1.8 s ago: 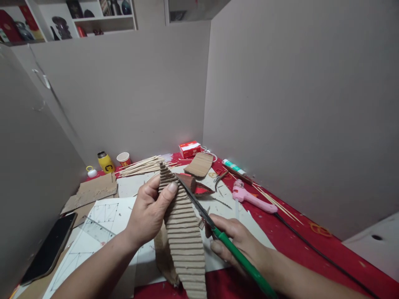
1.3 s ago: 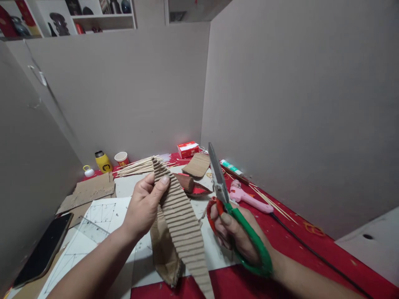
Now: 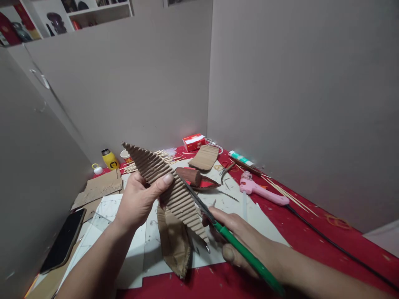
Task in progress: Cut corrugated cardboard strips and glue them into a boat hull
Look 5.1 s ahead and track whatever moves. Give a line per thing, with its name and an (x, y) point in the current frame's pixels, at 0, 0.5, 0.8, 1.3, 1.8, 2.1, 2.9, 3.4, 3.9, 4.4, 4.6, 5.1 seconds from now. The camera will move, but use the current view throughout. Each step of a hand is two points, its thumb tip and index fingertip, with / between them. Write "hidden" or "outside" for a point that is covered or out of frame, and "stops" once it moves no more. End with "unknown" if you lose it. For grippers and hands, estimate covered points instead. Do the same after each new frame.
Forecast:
green and red handled scissors: (215, 223) (217, 226) (218, 227) (218, 224) (225, 199) (221, 206) (218, 222) (218, 222) (218, 216) (272, 178) (245, 198) (265, 181)
leaf-shaped corrugated cardboard strip: (168, 189) (169, 191) (170, 194) (181, 202) (178, 192) (176, 189) (166, 185) (166, 184) (176, 192) (200, 244) (199, 257) (184, 190)
left hand: (172, 177)/(166, 185) (173, 179)/(168, 189) (173, 179)/(171, 187) (184, 186)/(182, 193) (177, 177)/(177, 187) (174, 176)/(173, 184) (166, 173)/(170, 173) (168, 172)/(169, 175) (174, 178)/(177, 180) (210, 239)/(212, 237) (218, 233)/(214, 238) (204, 191)/(208, 193)
right hand: (215, 256)/(201, 231) (212, 250)/(206, 235) (209, 242)/(212, 240) (209, 241)/(209, 232) (221, 209)/(219, 216) (220, 221)/(216, 222) (216, 244)/(210, 234) (212, 240)/(212, 234) (215, 233)/(211, 228) (223, 207)/(228, 188) (219, 209)/(221, 198) (226, 192)/(232, 189)

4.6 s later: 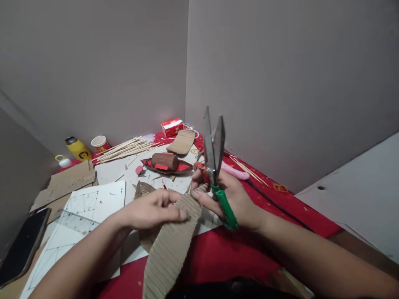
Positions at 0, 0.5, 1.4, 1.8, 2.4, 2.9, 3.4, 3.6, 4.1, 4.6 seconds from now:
green and red handled scissors: (216, 179) (233, 161) (192, 202) (189, 204) (191, 207) (191, 207) (191, 206) stops
leaf-shaped corrugated cardboard strip: (173, 241) (159, 177) (127, 168) (126, 167) (126, 168) (126, 169) (135, 172) (135, 173) (143, 179) (154, 188)
left hand: (191, 215)/(188, 221) (178, 176)/(182, 178) (145, 170)/(141, 177) (144, 170)/(139, 178) (145, 171)/(142, 175) (144, 170)/(141, 176) (150, 171)/(150, 173) (151, 173)/(149, 175) (149, 167)/(150, 172) (156, 172)/(156, 176)
right hand: (192, 192)/(194, 181) (199, 175)/(204, 171) (183, 224)/(180, 207) (185, 225)/(181, 210) (188, 228)/(185, 218) (187, 228)/(185, 219) (185, 222)/(186, 217) (184, 221)/(187, 218) (183, 221)/(182, 214) (180, 220)/(182, 212)

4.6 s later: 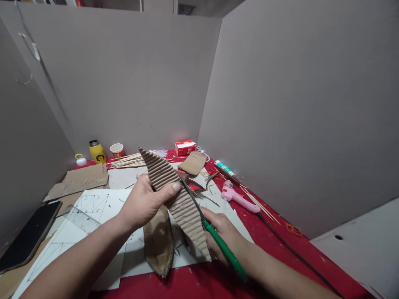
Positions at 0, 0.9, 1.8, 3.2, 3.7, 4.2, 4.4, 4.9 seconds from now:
green and red handled scissors: (204, 222) (203, 220) (203, 219) (200, 201) (213, 209) (227, 217) (232, 221) (243, 216)
leaf-shaped corrugated cardboard strip: (176, 198) (174, 200) (179, 208) (155, 239) (122, 255) (127, 239) (130, 243) (163, 237)
left hand: (181, 183)/(179, 188) (183, 185)/(180, 188) (178, 177)/(178, 177) (156, 198)/(154, 198) (121, 213)/(119, 225) (125, 204)/(127, 215) (136, 204)/(133, 213) (167, 199)/(160, 206)
right hand: (193, 236)/(192, 230) (197, 234)/(190, 230) (200, 232)/(189, 228) (204, 214)/(201, 206) unknown

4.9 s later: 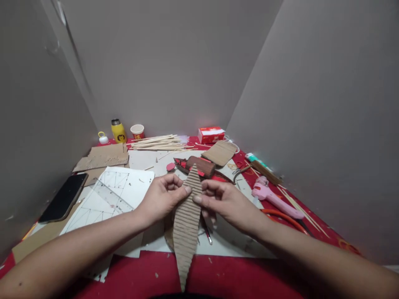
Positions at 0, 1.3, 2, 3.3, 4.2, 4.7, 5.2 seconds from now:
leaf-shaped corrugated cardboard strip: (186, 223) (184, 220) (183, 222) (175, 205) (174, 208) (182, 230) (182, 278)
cardboard boat hull: (170, 233) (186, 228) (185, 228) (175, 209) (173, 212) (182, 232) (182, 289)
left hand: (194, 185)/(184, 191) (172, 192)/(176, 183) (176, 194)/(177, 183) (179, 191)/(181, 183) (177, 187)/(178, 174) (180, 192)/(186, 180) (168, 217)/(173, 218)
right hand: (192, 199)/(194, 193) (184, 202)/(186, 195) (181, 198)/(182, 190) (180, 183)/(177, 183) (175, 181)/(174, 185) (177, 189)/(176, 186) unknown

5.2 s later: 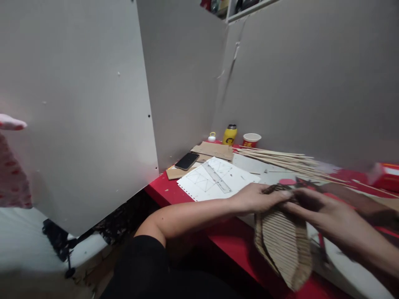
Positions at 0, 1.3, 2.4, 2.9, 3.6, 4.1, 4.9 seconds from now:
leaf-shaped corrugated cardboard strip: (282, 239) (294, 206) (293, 203) (287, 192) (279, 199) (289, 208) (299, 204)
cardboard boat hull: (282, 241) (290, 207) (294, 205) (286, 193) (280, 202) (289, 210) (300, 206)
left hand: (291, 193)/(292, 200) (296, 177)/(297, 178) (293, 181)/(299, 179) (285, 177)/(283, 174) (280, 188)/(280, 187) (279, 195)/(275, 191) (279, 191)/(272, 187)

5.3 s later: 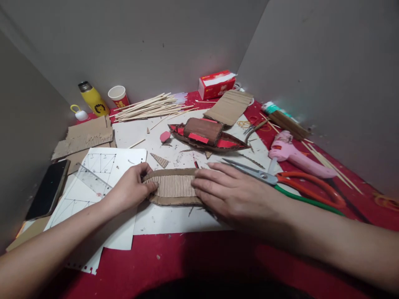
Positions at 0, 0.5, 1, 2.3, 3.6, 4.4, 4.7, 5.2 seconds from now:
leaf-shaped corrugated cardboard strip: (175, 186) (165, 185) (136, 150) (166, 190) (156, 191) (160, 187) (161, 185) (172, 187)
cardboard boat hull: (176, 189) (166, 187) (137, 149) (168, 193) (161, 188) (162, 183) (163, 182) (173, 186)
left hand: (159, 184)/(154, 181) (151, 186)/(143, 184) (123, 163)/(113, 161) (138, 176)/(135, 186) (159, 226)/(163, 210) (157, 212)/(162, 199) (157, 211)/(163, 198) (159, 207)/(166, 194)
right hand: (207, 199)/(193, 194) (193, 195)/(184, 198) (214, 168)/(194, 162) (190, 209)/(184, 209) (167, 215)/(159, 190) (170, 204)/(162, 191) (174, 199)/(169, 199) (192, 204)/(184, 197)

